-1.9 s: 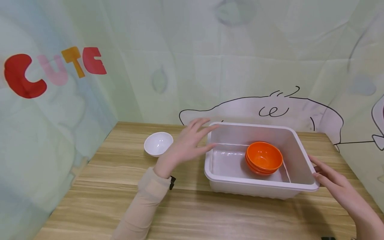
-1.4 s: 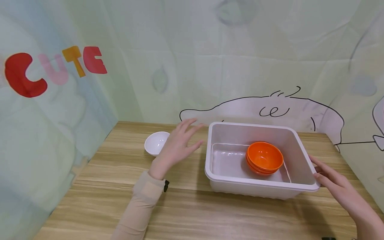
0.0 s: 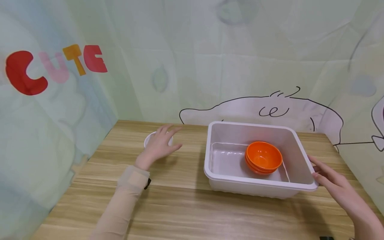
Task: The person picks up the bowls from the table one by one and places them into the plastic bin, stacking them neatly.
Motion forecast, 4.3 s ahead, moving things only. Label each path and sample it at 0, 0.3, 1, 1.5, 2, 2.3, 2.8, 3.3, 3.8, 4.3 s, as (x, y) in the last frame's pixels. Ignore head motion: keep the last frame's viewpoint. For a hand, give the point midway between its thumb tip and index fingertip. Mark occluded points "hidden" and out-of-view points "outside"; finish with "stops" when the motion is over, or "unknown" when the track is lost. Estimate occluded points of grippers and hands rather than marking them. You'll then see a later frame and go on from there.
left hand: (175, 136) (172, 137) (168, 137) (165, 137) (164, 137) (164, 138) (164, 139) (165, 139) (166, 138) (170, 135)

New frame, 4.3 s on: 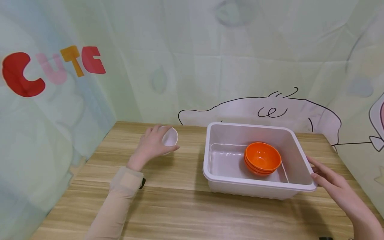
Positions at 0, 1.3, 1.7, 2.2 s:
small white bowl: (163, 140) (180, 127) (189, 124) (201, 121)
left hand: (169, 136) (187, 125) (196, 122) (208, 119)

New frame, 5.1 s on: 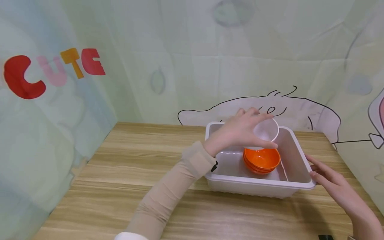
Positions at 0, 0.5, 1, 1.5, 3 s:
small white bowl: (260, 131) (263, 135) (265, 136) (265, 142) (265, 153)
left hand: (268, 131) (270, 134) (271, 135) (271, 144) (269, 158)

